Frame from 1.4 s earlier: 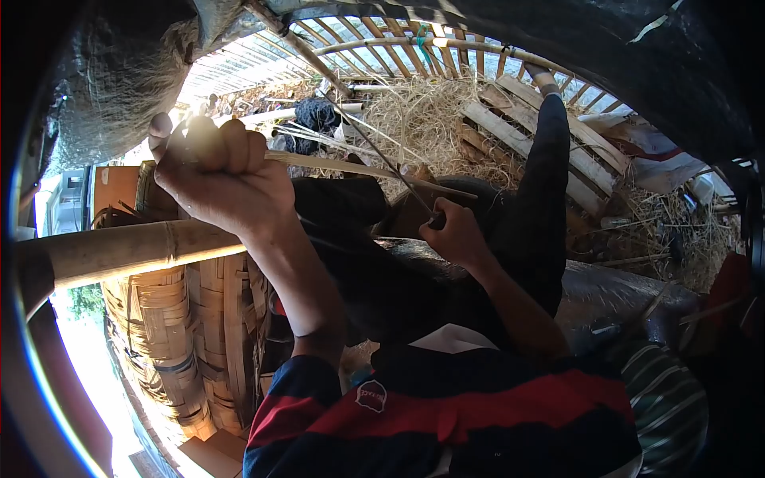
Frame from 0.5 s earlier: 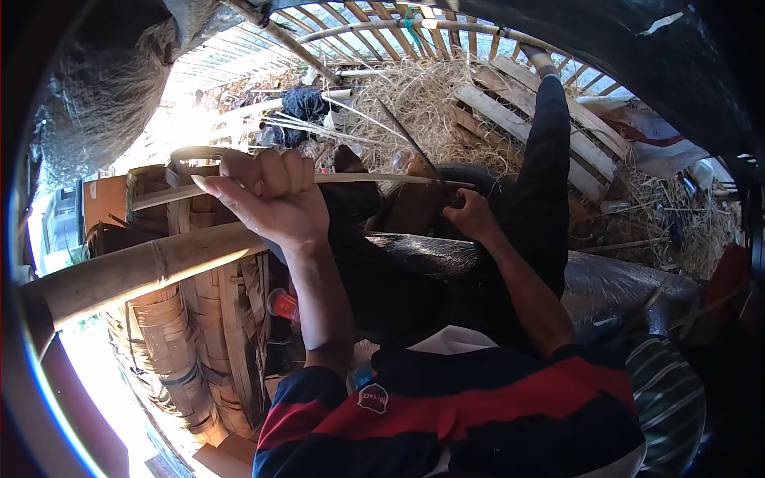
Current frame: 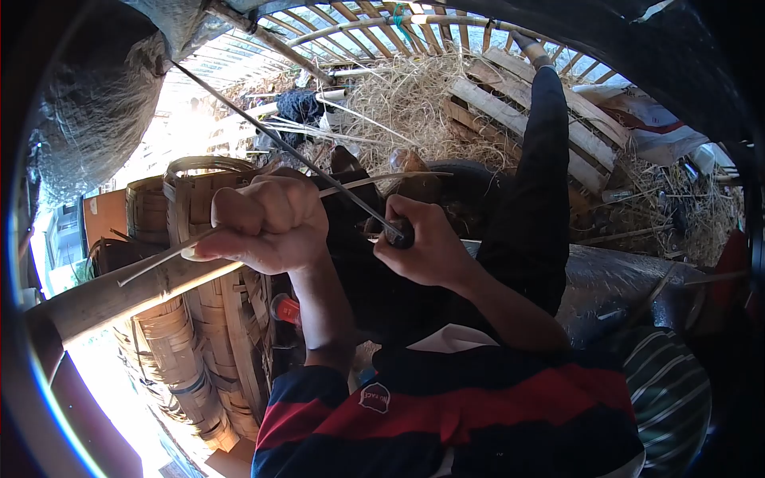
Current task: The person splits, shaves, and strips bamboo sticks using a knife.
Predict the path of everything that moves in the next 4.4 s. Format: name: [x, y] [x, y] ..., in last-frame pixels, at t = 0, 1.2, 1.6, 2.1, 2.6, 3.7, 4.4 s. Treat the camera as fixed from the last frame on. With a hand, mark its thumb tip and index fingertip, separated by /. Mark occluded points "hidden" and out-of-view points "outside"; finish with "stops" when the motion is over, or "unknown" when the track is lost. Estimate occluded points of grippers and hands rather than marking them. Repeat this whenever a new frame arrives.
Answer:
long knife with black handle: [305, 161] [394, 184] [376, 155] [428, 159] [442, 160] [430, 114] [348, 103]
thin bamboo strip: [323, 192] [290, 181] [292, 163] [289, 155] [277, 151] [258, 145] [276, 159]
left hand: [191, 259]/[251, 231] [171, 235]/[219, 215] [163, 200]/[209, 185] [161, 179]/[206, 175] [162, 169]/[207, 168] [165, 89]/[184, 65] [160, 55]/[182, 27]
right hand: [379, 246]/[393, 231] [398, 211]/[405, 204] [407, 202]/[415, 190] [446, 196]/[454, 191] [454, 203]/[464, 201] [445, 184]/[453, 186] [377, 241]/[406, 226]

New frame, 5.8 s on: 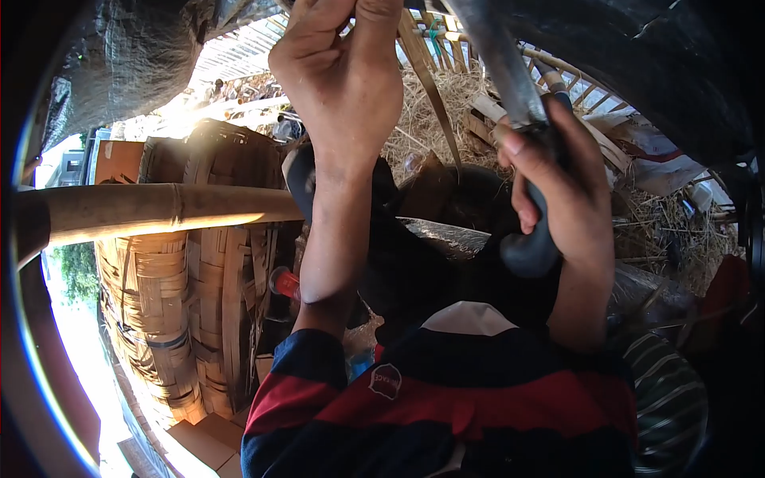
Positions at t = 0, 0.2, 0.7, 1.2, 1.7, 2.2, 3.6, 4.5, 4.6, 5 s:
long knife with black handle: [514, 84] [540, 79] [389, 52] [396, 33] [408, 115] [391, 46] [370, 63] [438, 131] [438, 109] [361, 71]
thin bamboo strip: [421, 66] [417, 70] [378, 50] [403, 53] [389, 81] [397, 81] [400, 96] [397, 96] [396, 86] [396, 99]
left hand: outside outside [296, 17]/[341, 18] [313, 16]/outside [286, 64]/[294, 15] [324, 29]/[270, 21] [281, 41]/[290, 24] [282, 44]/[304, 35] [269, 39]/[304, 19] [296, 42]/[267, 23]
right hand: [508, 135]/[517, 140] [539, 119]/[536, 126] [421, 164]/[446, 153] [440, 161]/[461, 140] [442, 201]/[454, 179] [429, 168]/[450, 145] [417, 169]/[429, 153] [453, 199]/[457, 205] [457, 173]/[459, 181] [423, 169]/[432, 167]

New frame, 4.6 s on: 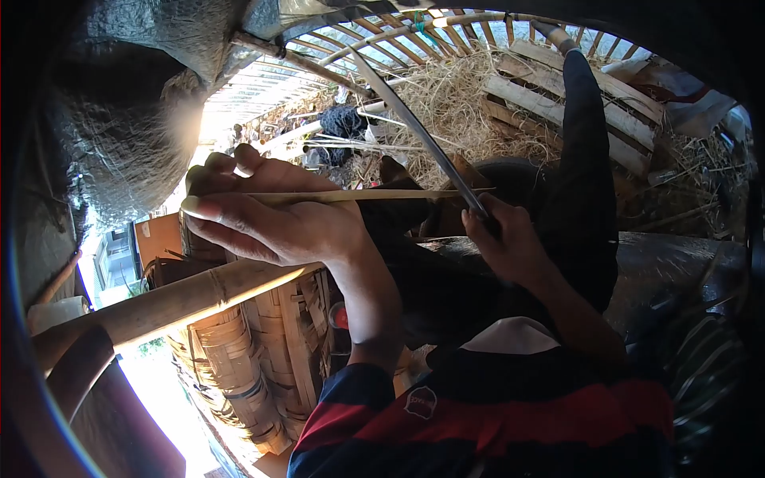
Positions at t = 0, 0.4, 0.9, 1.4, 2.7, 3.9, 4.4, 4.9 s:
long knife with black handle: [430, 143] [308, 174] [359, 168] [335, 183] [369, 176] [404, 157] [426, 156] [449, 160]
thin bamboo strip: [341, 195] [355, 194] [344, 202] [342, 205] [360, 196] [302, 196] [283, 188] [301, 177]
left hand: [186, 233]/[212, 169] [218, 200]/[189, 181] [203, 230]/[200, 187] [200, 227]/[211, 189] [183, 239]/[224, 185] [207, 238]/[235, 200] [195, 211]/[227, 186] [195, 189]/[228, 163]
right hand: [468, 215]/[474, 218] [408, 261]/[419, 254] [431, 250]/[442, 239] [432, 263]/[442, 256] [440, 247]/[448, 234] [456, 219]/[462, 221] [465, 211]/[471, 213] [484, 200]/[489, 198]

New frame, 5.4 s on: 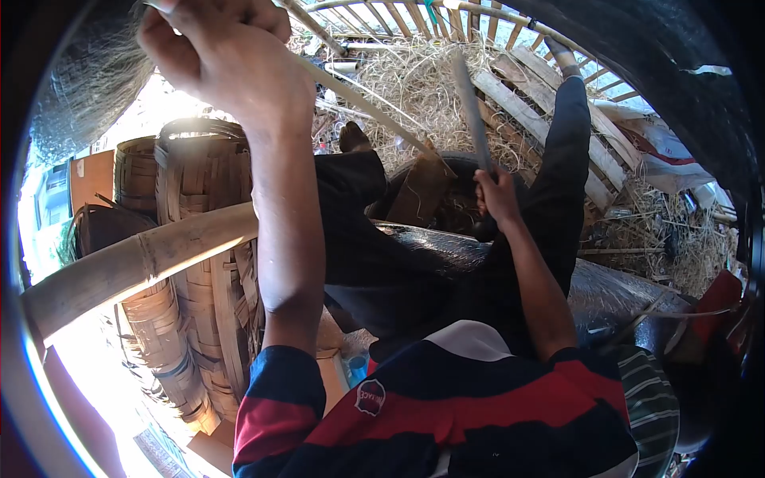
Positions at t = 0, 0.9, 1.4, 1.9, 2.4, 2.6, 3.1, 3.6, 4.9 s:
long knife with black handle: [477, 131] [448, 125] [338, 105] [281, 90] [351, 112] [341, 117] [377, 121] [398, 143] [409, 152]
thin bamboo strip: [341, 88] [277, 98] [264, 92] [259, 94] [272, 109] [275, 121] [277, 116] [264, 146] [263, 161]
right hand: [478, 172]/[475, 177] [456, 178]/[455, 182] [384, 183]/[392, 179] [341, 175]/[355, 171] [390, 181]/[399, 177] [388, 182]/[392, 174] [418, 173]/[420, 170] [438, 182]/[446, 174] [447, 185]/[452, 177]

